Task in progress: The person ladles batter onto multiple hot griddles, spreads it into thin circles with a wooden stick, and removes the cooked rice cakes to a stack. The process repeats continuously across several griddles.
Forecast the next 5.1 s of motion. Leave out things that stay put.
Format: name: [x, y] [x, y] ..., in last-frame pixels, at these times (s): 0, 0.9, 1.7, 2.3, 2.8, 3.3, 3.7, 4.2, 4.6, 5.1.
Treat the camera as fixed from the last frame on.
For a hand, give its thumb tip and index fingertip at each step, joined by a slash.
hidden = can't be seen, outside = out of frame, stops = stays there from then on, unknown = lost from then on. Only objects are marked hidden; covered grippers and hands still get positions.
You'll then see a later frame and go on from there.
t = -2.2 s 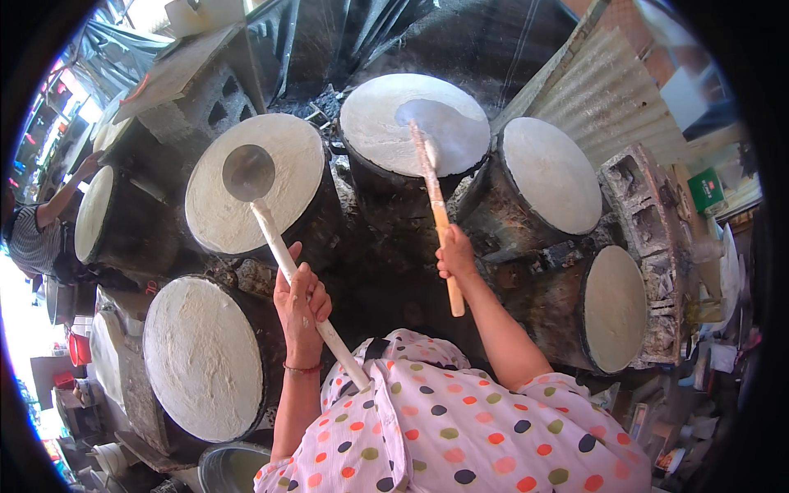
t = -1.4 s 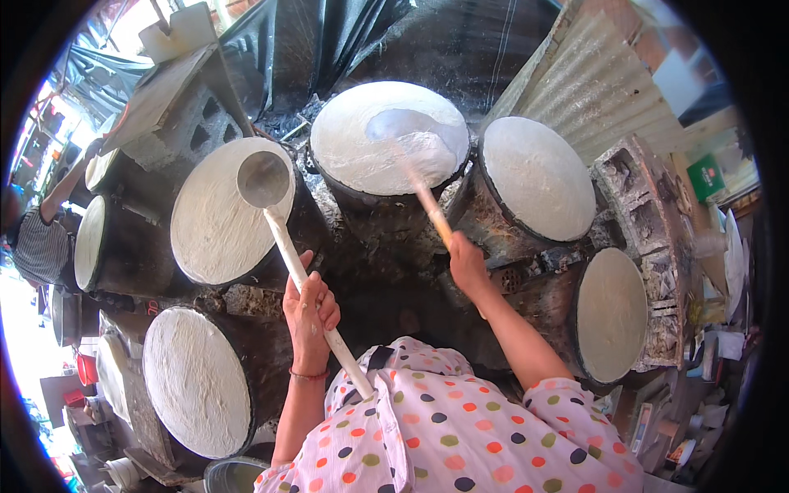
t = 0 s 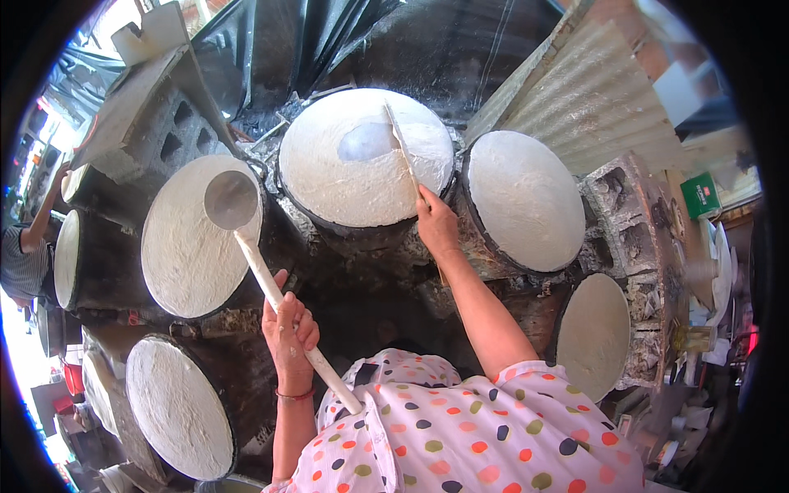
metal ladle with white handle: [274, 296] [270, 311] [288, 237] [355, 240] [325, 284] [247, 414] outside outside outside outside
flat wooden spreading stick: [417, 191] [377, 220] [406, 186] [367, 210] [429, 162] [368, 285] [321, 344] [219, 357] [119, 388] [127, 388]
left hand: [288, 298]/[282, 277] [283, 312]/[280, 289] [301, 220]/[296, 218] [346, 211]/[352, 200] [323, 257]/[332, 232] [228, 400]/[225, 379] outside/[191, 480] outside outside outside
right hand: [428, 202]/[430, 187] [391, 235]/[390, 218] [417, 193]/[410, 181] [385, 234]/[382, 216] [436, 183]/[429, 163] [396, 322]/[385, 304] [287, 354]/[280, 355] [200, 378]/[207, 385] [133, 371]/[132, 369] [130, 374]/[131, 372]

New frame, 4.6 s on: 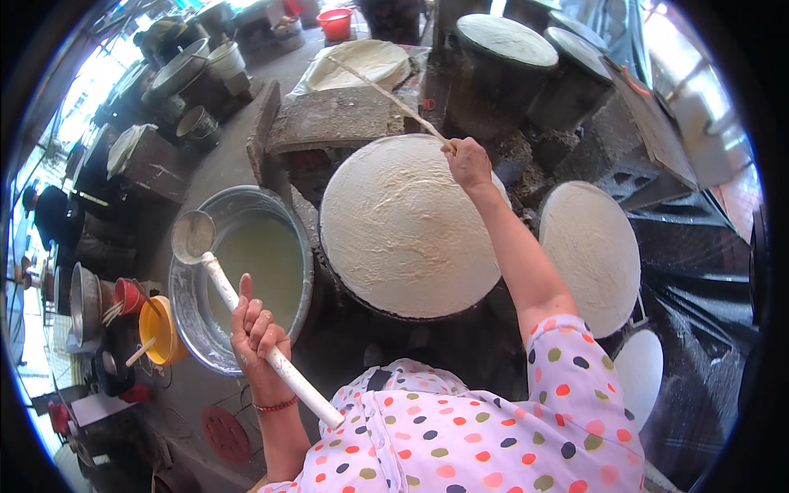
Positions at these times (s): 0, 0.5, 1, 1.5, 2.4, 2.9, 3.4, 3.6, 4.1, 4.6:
metal ladle with white handle: [247, 323] [240, 352] [253, 324] [231, 264] [387, 370] outside outside outside outside [237, 351]
flat wooden spreading stick: [419, 120] [407, 123] [414, 118] [373, 100] outside outside outside outside outside [295, 327]
thin round rice cake: [413, 226] [414, 227] [419, 223] [408, 243] outside outside outside outside hidden hidden
left hand: [239, 302]/[248, 275] [227, 333]/[230, 309] [241, 302]/[249, 276] [223, 233]/[238, 208] [413, 365]/[463, 352] outside outside outside outside [228, 338]/[237, 341]
right hand: [448, 149]/[447, 145] [429, 133]/[428, 133] [432, 132]/[433, 130] [478, 161]/[480, 157] outside outside outside outside outside [321, 357]/[322, 345]

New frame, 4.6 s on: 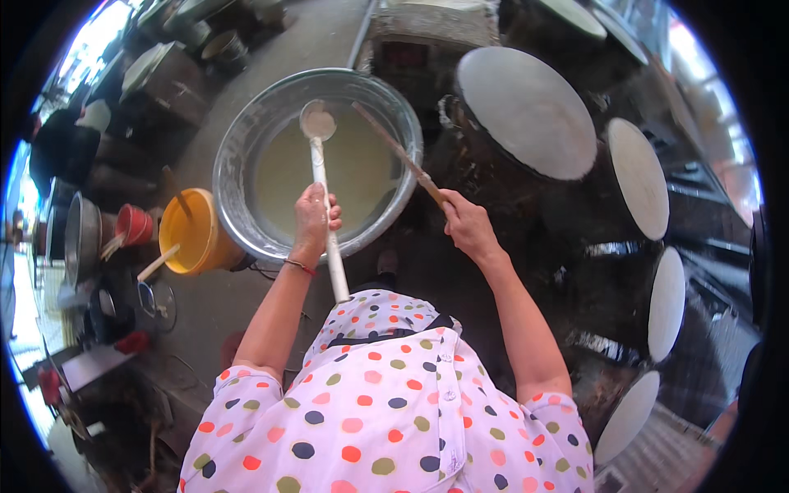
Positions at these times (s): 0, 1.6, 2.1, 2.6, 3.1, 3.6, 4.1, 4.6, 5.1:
metal ladle with white handle: [324, 201] [190, 53] [319, 117] [556, 76] [549, 115] outside [536, 96] [495, 73] [448, 63]
flat wooden spreading stick: [413, 169] [305, 26] [423, 90] [594, 181] [582, 179] [562, 164] [549, 126] [531, 109] [532, 111]
left hand: [317, 183]/[327, 189] [180, 46]/[180, 32] [303, 100]/[316, 106] [553, 53]/[559, 64] [543, 127]/[555, 109] [561, 6]/outside [536, 100]/[531, 76] [497, 71]/[487, 58] [450, 61]/[440, 51]
right hand: [442, 202]/[438, 194] [348, 54]/[332, 44] [457, 122]/[448, 100] [584, 203]/[586, 194] [578, 218]/[586, 205] [556, 177]/[558, 173] [555, 148]/[559, 135] [545, 135]/[545, 124] [552, 136]/[552, 122]

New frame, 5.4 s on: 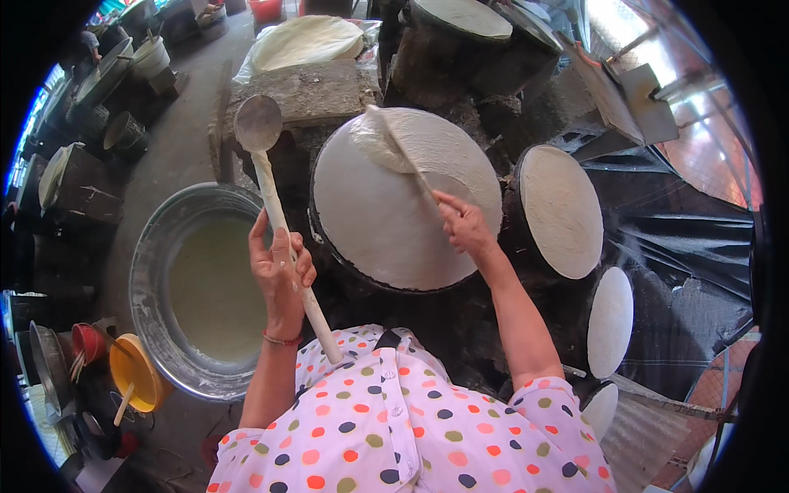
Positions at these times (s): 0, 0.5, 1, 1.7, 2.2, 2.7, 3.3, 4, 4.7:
metal ladle with white handle: [279, 228] [279, 255] [312, 306] [335, 319] [339, 331] [318, 315] [252, 372] [296, 370] [319, 354]
flat wooden spreading stick: [423, 185] [413, 199] [416, 210] [411, 208] [423, 250] [434, 269] [387, 314] [453, 306] [455, 302]
left hand: [280, 232]/[269, 211] [283, 256]/[265, 236] [316, 309]/[290, 294] [339, 323]/[311, 309] [344, 332]/[318, 319] [320, 323]/[300, 302] [252, 382]/[240, 356] [296, 380]/[283, 351] [321, 362]/[307, 335]
right hand: [450, 217]/[445, 207] [452, 220]/[440, 209] [464, 215]/[450, 202] [459, 216]/[442, 206] [483, 250]/[468, 239] [477, 314]/[470, 295] [387, 333]/[376, 326] [449, 322]/[441, 326] [476, 333]/[471, 328]

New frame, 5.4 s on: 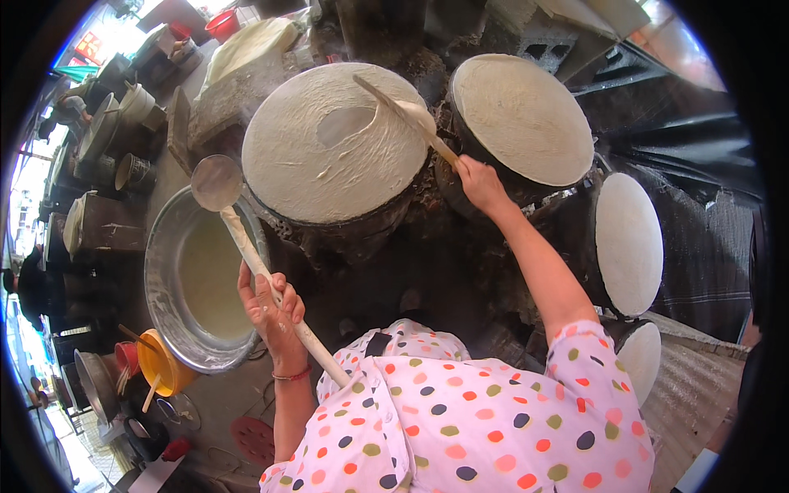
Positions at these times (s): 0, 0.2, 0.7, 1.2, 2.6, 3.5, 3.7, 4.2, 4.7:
metal ladle with white handle: [263, 274] [264, 273] [269, 234] [250, 228] [250, 244] [325, 169] [334, 170] [351, 154] [344, 176]
flat wooden spreading stick: [429, 138] [402, 103] [428, 193] [419, 174] [403, 168] [487, 72] [480, 46] [478, 32] [462, 42]
left hand: [256, 279]/[247, 260] [260, 279]/[251, 260] [262, 236]/[257, 215] [246, 225]/[244, 206] [229, 221]/[240, 223] [304, 151]/[323, 143] [314, 156]/[329, 153] [327, 142]/[344, 150] [326, 161]/[336, 151]
right hand: [455, 163]/[456, 167] [439, 134]/[432, 125] [426, 207]/[428, 191] [411, 190]/[412, 177] [395, 192]/[399, 172] [517, 104]/[510, 99] [509, 69]/[499, 64] [507, 55]/[503, 51] [495, 59]/[492, 58]

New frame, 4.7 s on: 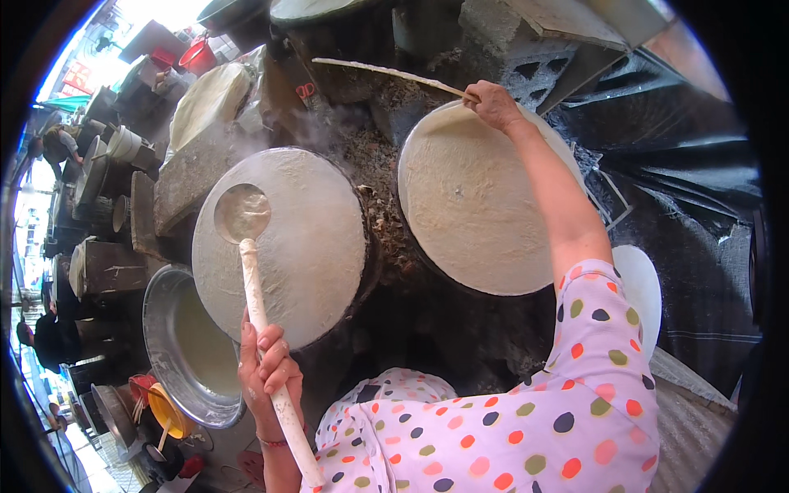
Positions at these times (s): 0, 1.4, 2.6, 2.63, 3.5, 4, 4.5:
metal ladle with white handle: [263, 339] [337, 426] outside outside outside [291, 424] [196, 396]
flat wooden spreading stick: [425, 81] outside outside outside outside [478, 474] [204, 346]
thin round rice cake: [483, 198] outside outside outside outside hidden hidden
left hand: [242, 329]/[254, 307] [364, 424]/[335, 426] outside outside outside [294, 412]/[310, 407] [186, 390]/[186, 379]
right hand: [469, 100]/[465, 98] outside outside outside outside [435, 482]/[432, 474] [232, 366]/[230, 354]

